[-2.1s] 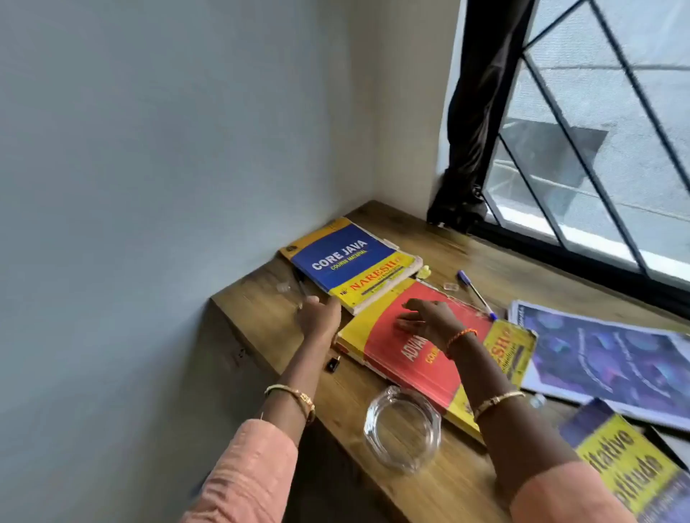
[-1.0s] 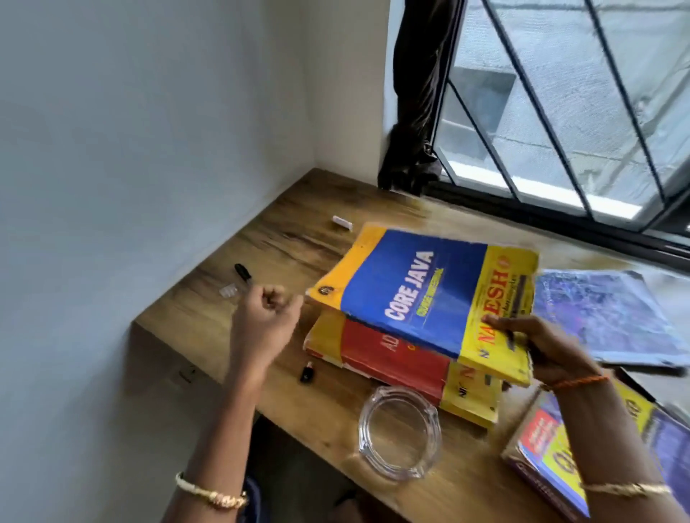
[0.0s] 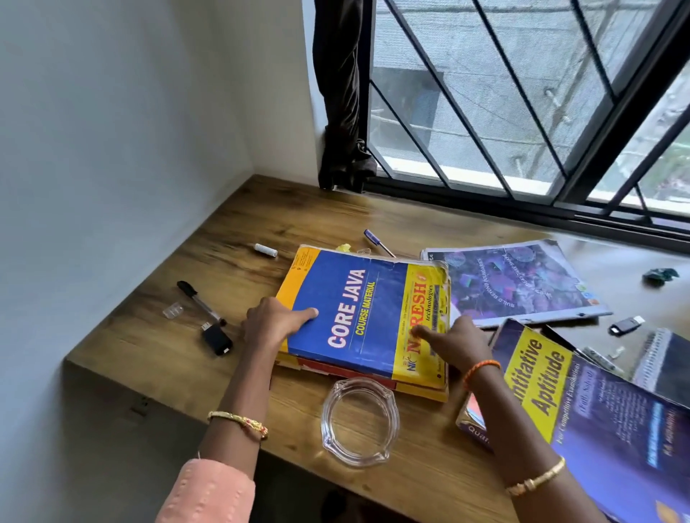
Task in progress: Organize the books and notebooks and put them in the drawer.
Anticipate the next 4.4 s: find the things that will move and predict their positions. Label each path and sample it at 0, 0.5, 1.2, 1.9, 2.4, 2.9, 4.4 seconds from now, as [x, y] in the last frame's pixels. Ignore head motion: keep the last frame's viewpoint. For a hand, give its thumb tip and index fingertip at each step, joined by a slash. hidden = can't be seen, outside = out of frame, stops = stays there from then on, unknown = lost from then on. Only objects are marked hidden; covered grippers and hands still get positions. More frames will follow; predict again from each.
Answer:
blue and yellow Core Java book: [364, 315] [364, 306] [362, 262] [420, 273] [472, 346] [504, 435] [511, 456]
red and yellow Advanced Java book: [361, 374] [355, 357] [350, 307] [386, 341] [418, 424] [452, 511] outside
purple Quantitative Aptitude book: [593, 415] [593, 415] [593, 415] [593, 415] [593, 415] [654, 459] outside
left hand: [316, 307]/[280, 312] [308, 288]/[291, 298] [280, 235]/[289, 240] [393, 294]/[395, 275] [400, 354]/[431, 334] [477, 432]/[486, 408] [505, 485]/[510, 448]
right hand: [414, 325]/[443, 339] [415, 304]/[434, 321] [438, 297]/[414, 284] [500, 342]/[473, 318] [619, 338]/[588, 367] [614, 445]/[612, 459] outside

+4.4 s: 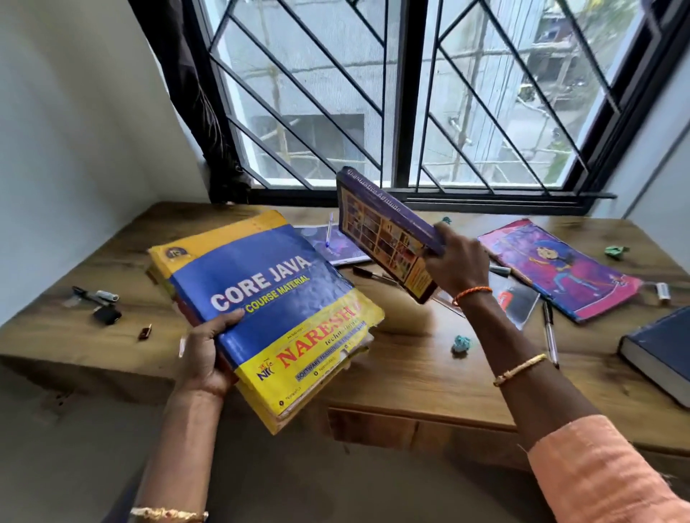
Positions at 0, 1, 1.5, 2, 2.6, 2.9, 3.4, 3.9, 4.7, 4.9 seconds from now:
blue and yellow Core Java book: [267, 307] [347, 350] [362, 360] [380, 345] [375, 340] stops
red and yellow Advanced Java book: [221, 361] [306, 383] [293, 358] [317, 363] [330, 386] stops
purple Quantitative Aptitude book: [388, 232] [344, 326] [358, 333] [377, 319] [362, 355] stops
pink cartoon notebook: [558, 270] [558, 270] [558, 270] [558, 270] [558, 270] [552, 263] [508, 200] [387, 311] [378, 323] [379, 320]
left hand: [245, 310]/[246, 290] [299, 332]/[327, 333] [332, 338]/[336, 323] [342, 308]/[319, 331] [418, 274]/[391, 253] [418, 275]/[392, 253] [402, 261]/[386, 260] [347, 317]/[320, 305] [342, 294]/[330, 309] [348, 288]/[333, 293]
right hand: [423, 244]/[428, 232] [344, 397]/[333, 349] [373, 319]/[399, 319] [393, 307]/[407, 305] [515, 281]/[534, 270] [531, 277]/[536, 275] [533, 227]/[527, 213] [356, 326]/[355, 314] [374, 283]/[411, 304] [373, 282]/[408, 292]

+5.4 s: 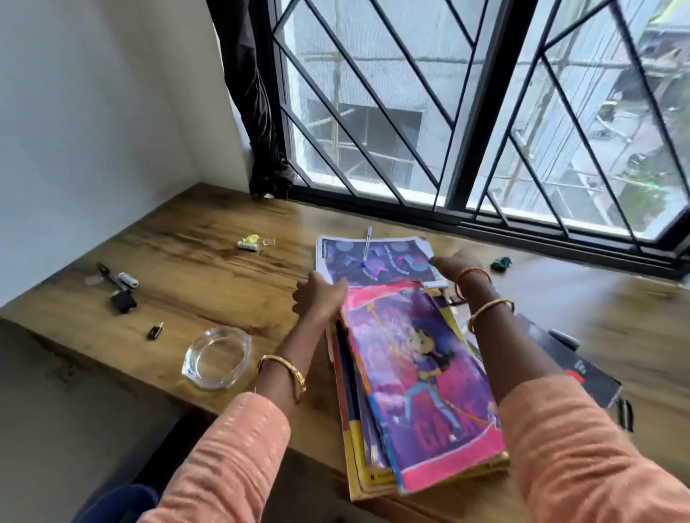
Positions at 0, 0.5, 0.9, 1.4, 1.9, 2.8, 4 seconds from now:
purple Classmate notebook with white border: [377, 261] [369, 256] [385, 231] [410, 245] [405, 346] [500, 368] [421, 356]
blue ballpoint pen: [367, 247] [368, 234] [347, 230] [342, 241] [340, 245] [338, 252] [338, 252]
left hand: [342, 278]/[324, 280] [365, 252]/[358, 250] [343, 246]/[336, 246] [355, 242]/[339, 267] [375, 325]/[379, 288] [497, 510]/[413, 371] [365, 339]/[358, 346]
right hand: [434, 260]/[443, 274] [405, 262]/[414, 267] [425, 228]/[426, 222] [461, 274]/[434, 253] [472, 370]/[465, 355] [548, 402]/[536, 392] [458, 348]/[463, 323]

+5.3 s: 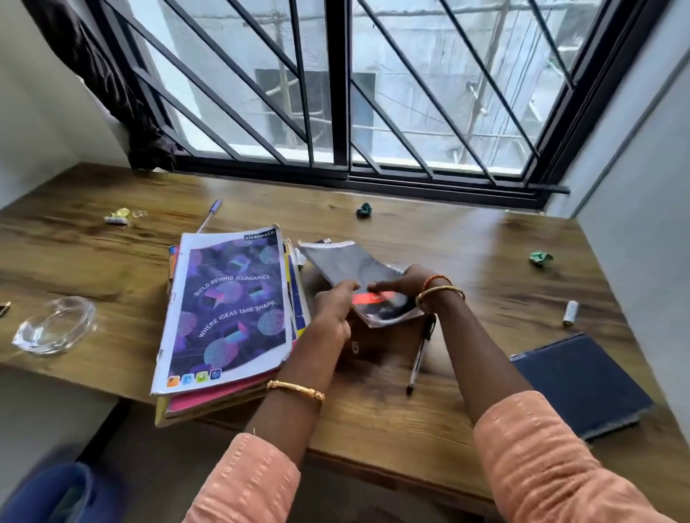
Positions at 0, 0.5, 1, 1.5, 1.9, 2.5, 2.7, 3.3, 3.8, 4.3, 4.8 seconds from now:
black spiral notebook with red label: [361, 283] [437, 277] [534, 350] [504, 354] [482, 370] [486, 383] stops
thick dark blue hardcover book: [582, 386] [549, 390] [580, 399] [590, 395] [574, 377] [503, 364] [508, 372] stops
wooden desk drawer: [377, 485] [377, 485] [377, 485] [377, 485] [377, 485] [377, 485] [377, 485] [396, 470] [373, 501] outside outside
left hand: [361, 285]/[361, 286] [424, 295]/[428, 284] [508, 350]/[516, 357] [480, 366]/[492, 369] [490, 395]/[478, 372] [449, 406]/[459, 375] [418, 426]/[425, 410] [363, 472]/[364, 431] outside/[354, 492] outside outside
right hand: [370, 286]/[395, 293] [552, 328]/[599, 346] [593, 395]/[590, 421] [612, 375]/[616, 390] [610, 351]/[588, 360] [545, 363]/[543, 366] [546, 452]/[536, 441] [457, 490]/[427, 452] outside/[423, 516] outside outside

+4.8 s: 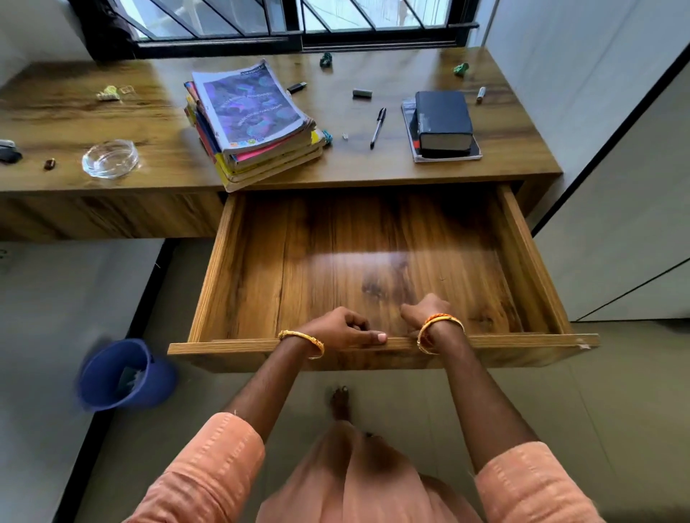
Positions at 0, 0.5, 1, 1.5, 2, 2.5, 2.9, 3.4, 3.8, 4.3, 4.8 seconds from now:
red and yellow Advanced Java book: hidden hidden [194, 124] [187, 103] hidden hidden hidden [399, 258] [396, 244] stops
pink cartoon notebook: [259, 152] [259, 152] [267, 159] [249, 137] [242, 136] [361, 252] [436, 296] [453, 333] [466, 329] hidden hidden
purple Classmate notebook with white border: [248, 108] [248, 108] [249, 105] [244, 87] [225, 54] [345, 179] [428, 243] [453, 265] [460, 266] [469, 284] [472, 270]
left hand: [388, 335]/[375, 345] [239, 160]/[238, 171] [228, 115]/[241, 139] [222, 106]/[233, 112] [196, 98]/[207, 86] [313, 212]/[326, 204] [400, 265]/[409, 276] [440, 286]/[404, 291] [439, 242]/[403, 258] [415, 260]/[405, 268] [451, 272]/[400, 250]
right hand: [403, 308]/[412, 314] [328, 146]/[327, 155] [303, 89]/[304, 134] [274, 95]/[290, 128] [301, 55]/[271, 74] [388, 176]/[372, 188] [465, 249]/[448, 252] [490, 265]/[496, 266] [446, 231]/[463, 211] [413, 223]/[417, 209] [419, 197]/[417, 201]

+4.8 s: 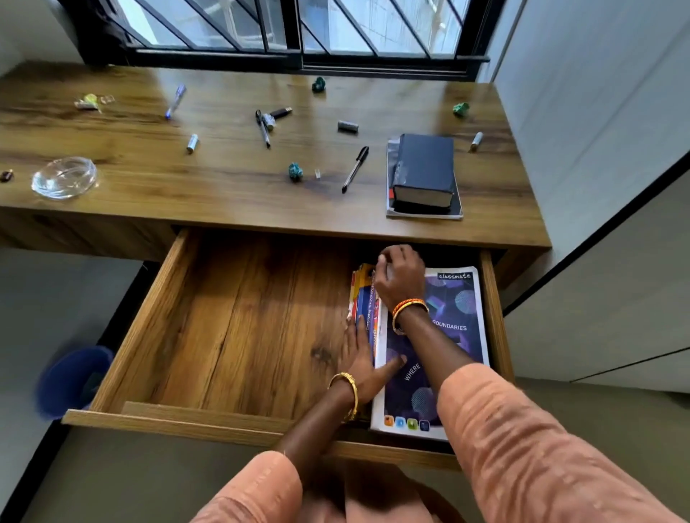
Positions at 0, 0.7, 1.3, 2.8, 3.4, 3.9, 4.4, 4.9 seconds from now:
black spiral notebook with red label: [416, 188] [416, 188] [412, 183] [296, 342] [292, 337] [291, 337] [287, 345] [261, 362]
thick dark blue hardcover book: [424, 169] [424, 169] [425, 167] [306, 357] [301, 351] [302, 352] [298, 359] [286, 374]
wooden desk drawer: [286, 440] [286, 440] [286, 440] [286, 440] [286, 440] [286, 440] [286, 440] [287, 454]
left hand: [404, 353]/[358, 312] [393, 333]/[366, 308] [415, 153]/[392, 169] [290, 355]/[282, 345] [282, 378]/[283, 342] [283, 397]/[287, 361] [278, 399]/[277, 363] [233, 393]/[230, 409]
right hand: [383, 257]/[382, 260] [401, 285]/[409, 278] [442, 136]/[454, 170] [303, 341]/[333, 338] [268, 331]/[334, 306] [275, 347]/[321, 308] [271, 349]/[309, 308] [246, 404]/[258, 415]

